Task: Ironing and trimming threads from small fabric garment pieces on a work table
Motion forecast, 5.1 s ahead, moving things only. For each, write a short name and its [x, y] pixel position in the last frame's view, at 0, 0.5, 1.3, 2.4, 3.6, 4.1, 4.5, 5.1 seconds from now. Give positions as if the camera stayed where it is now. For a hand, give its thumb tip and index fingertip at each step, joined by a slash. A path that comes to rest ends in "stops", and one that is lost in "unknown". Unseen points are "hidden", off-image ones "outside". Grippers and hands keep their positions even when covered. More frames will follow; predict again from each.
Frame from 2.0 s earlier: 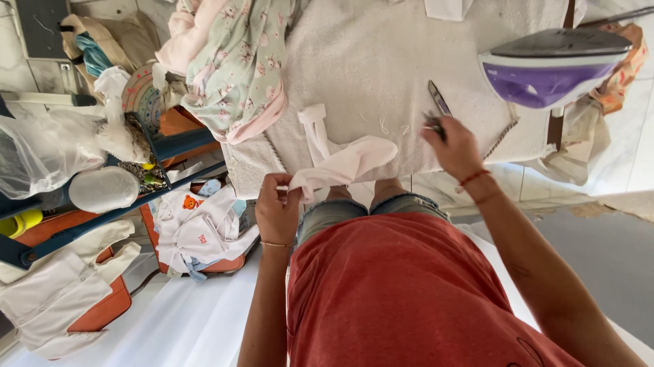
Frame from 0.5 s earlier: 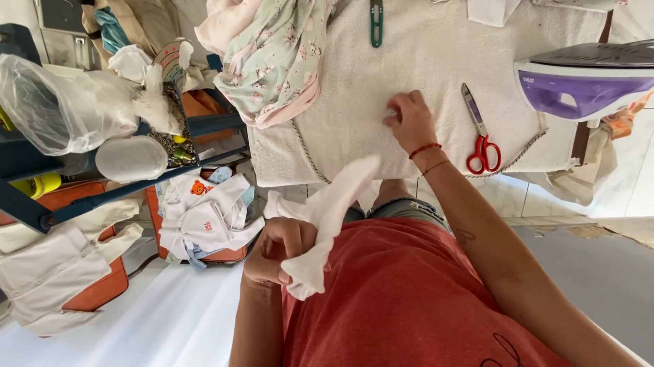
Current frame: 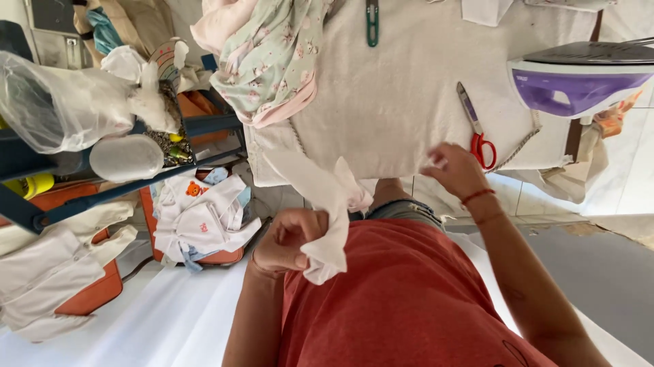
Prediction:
white baby pants: [327, 204] [370, 187] [414, 146] [394, 128] [375, 122] [371, 125] [364, 123] [358, 119]
green thread snips: [372, 23] [372, 23] [372, 23] [372, 23] [372, 23] [374, 13] [383, 68] [343, 158]
red-handled scissors: [477, 133] [477, 133] [477, 133] [477, 133] outside outside stops
left hand: [307, 268]/[310, 250] [364, 229]/[368, 216] [414, 176]/[402, 120] [351, 158]/[342, 154] [328, 148]/[337, 150] [328, 155]/[328, 159] [322, 159]/[321, 161] [326, 158]/[315, 160]
right hand: [423, 172]/[430, 160] [454, 217]/[457, 202] [478, 168]/[452, 159] [474, 151]/[490, 141] [400, 6]/outside [370, 25]/[381, 15] [380, 81]/[384, 73] [340, 158]/[361, 157]

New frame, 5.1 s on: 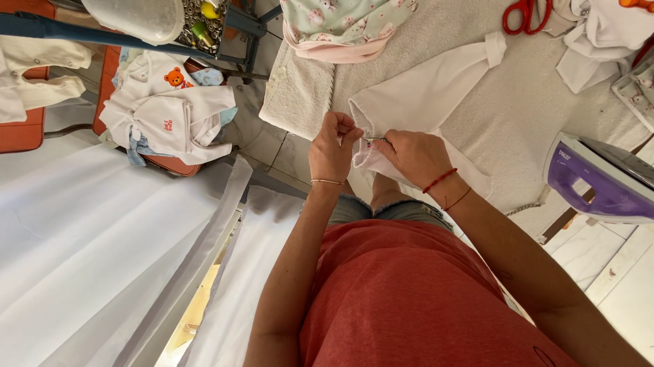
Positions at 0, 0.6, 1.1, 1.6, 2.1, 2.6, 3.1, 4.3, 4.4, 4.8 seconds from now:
white baby pants: [419, 110] [434, 115] [476, 141] [482, 132] [431, 130] [440, 133] [443, 136] [419, 113] stops
purple and white iron: [600, 180] [600, 180] [600, 180] [600, 180] [600, 180] [600, 180] [600, 180] [445, 174] [433, 180] [435, 168]
left hand: [361, 130]/[349, 126] [399, 115]/[401, 113] [503, 103]/[502, 96] [490, 123]/[485, 115] [382, 150]/[356, 134] [388, 148]/[368, 139] [391, 154]/[378, 142] [372, 141]/[362, 135] stops
right hand: [376, 139]/[394, 148] [533, 13]/[531, 6] [504, 104]/[504, 104] [532, 150]/[544, 151] [506, 168]/[507, 161] [483, 205]/[503, 197] [511, 199]/[524, 188] [433, 200]/[464, 192] [426, 200]/[454, 189] [427, 194]/[457, 187]

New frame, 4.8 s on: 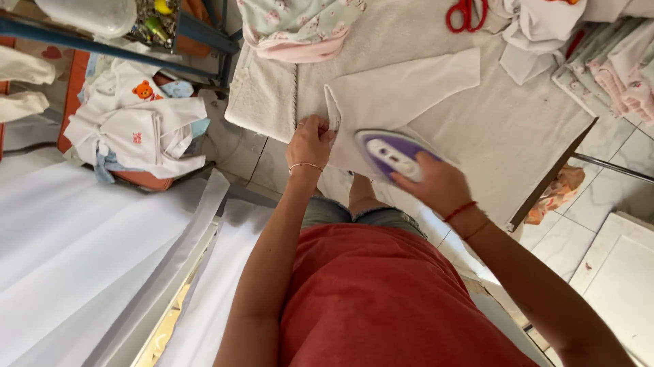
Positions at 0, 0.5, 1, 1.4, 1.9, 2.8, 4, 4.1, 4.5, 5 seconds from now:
white baby pants: [380, 107] [379, 110] [401, 122] [502, 186] [393, 119] [358, 126] [374, 124] [370, 136] outside [175, 235]
purple and white iron: [396, 157] [411, 157] [491, 183] [557, 178] [557, 178] [406, 100] [500, 181] [497, 180] [488, 174] [425, 209]
left hand: [332, 135]/[324, 132] [333, 134]/[325, 132] [360, 111]/[340, 113] [515, 242]/[518, 228] [371, 86]/[363, 70] [360, 73]/[356, 50] [354, 105]/[338, 82] [354, 130]/[340, 105] outside [191, 248]/[197, 243]
right hand: [391, 181]/[418, 173] [405, 178]/[433, 172] [483, 186]/[508, 189] [498, 157]/[509, 138] [473, 168]/[479, 158] [397, 110]/[407, 81] [508, 173]/[528, 155] [510, 171]/[528, 154] [505, 157]/[518, 149] [371, 170]/[387, 133]

